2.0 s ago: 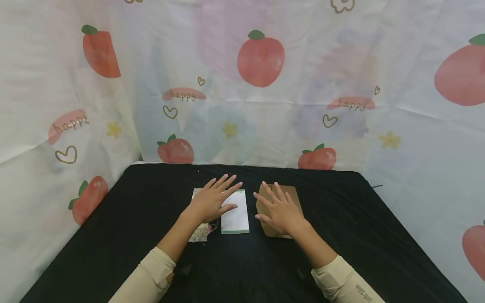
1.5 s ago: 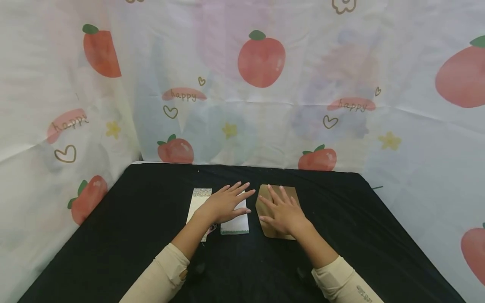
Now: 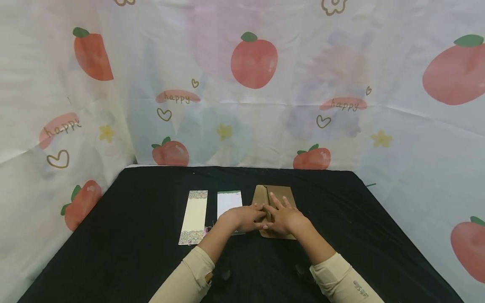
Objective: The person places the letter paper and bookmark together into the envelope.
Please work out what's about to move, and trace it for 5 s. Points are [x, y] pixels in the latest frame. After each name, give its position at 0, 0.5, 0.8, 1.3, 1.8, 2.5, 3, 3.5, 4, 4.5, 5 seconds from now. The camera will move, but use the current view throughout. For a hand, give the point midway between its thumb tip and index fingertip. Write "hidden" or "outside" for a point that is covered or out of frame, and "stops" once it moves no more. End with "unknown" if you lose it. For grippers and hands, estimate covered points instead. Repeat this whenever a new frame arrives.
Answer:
white letter paper with green trim: [229, 203] [229, 203] [229, 203] [229, 203] [229, 203] [229, 203] [229, 203] [229, 203] [229, 203] [229, 203] [222, 211]

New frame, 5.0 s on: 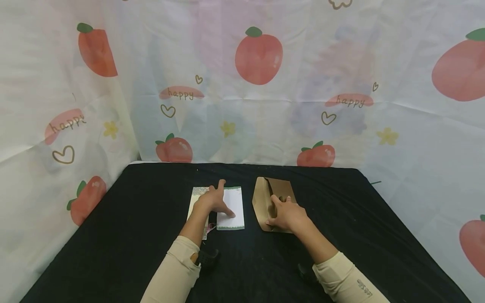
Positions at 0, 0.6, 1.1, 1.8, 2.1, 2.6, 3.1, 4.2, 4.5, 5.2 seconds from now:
white letter paper with green trim: [230, 208] [232, 208] [236, 209] [240, 202] [248, 198] [258, 195] [261, 196] [262, 200] stops
left hand: [238, 196] [242, 203] [243, 204] [248, 193] [255, 188] [262, 188] [262, 191] [264, 193] stops

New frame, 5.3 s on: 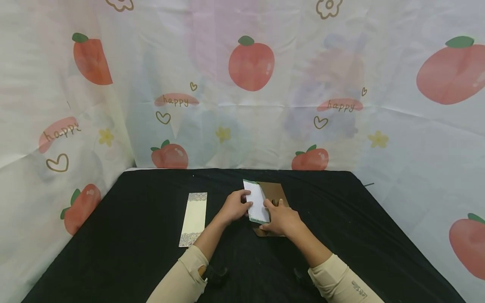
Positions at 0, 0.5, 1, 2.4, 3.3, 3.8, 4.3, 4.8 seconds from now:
left hand: [260, 198] [262, 200] [264, 201] [267, 203] stops

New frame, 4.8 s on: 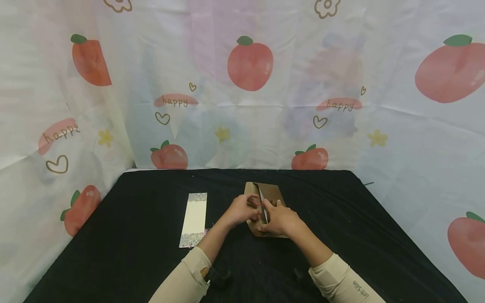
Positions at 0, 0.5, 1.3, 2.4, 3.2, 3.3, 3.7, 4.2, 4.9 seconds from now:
left hand: [269, 204] [261, 202] [245, 198] [217, 192] [203, 195] [202, 195] [200, 200] [208, 208] [210, 210]

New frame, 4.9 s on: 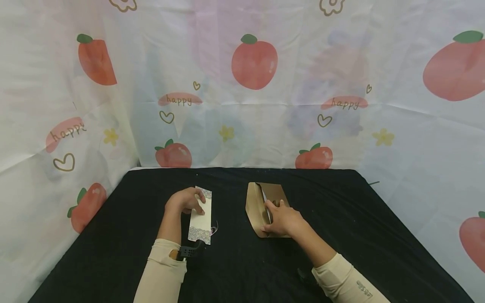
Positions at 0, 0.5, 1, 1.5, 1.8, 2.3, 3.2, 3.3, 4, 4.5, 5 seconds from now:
cream bookmark with pink tassel: [201, 215] [206, 208] [209, 201] [211, 199] [215, 198] [218, 199] [226, 198] [226, 198] [233, 198] [236, 198] [238, 193]
left hand: [213, 208] [216, 201] [220, 193] [222, 190] [225, 190] [228, 190] [231, 189] [232, 189] [238, 189] [241, 189] [243, 186]

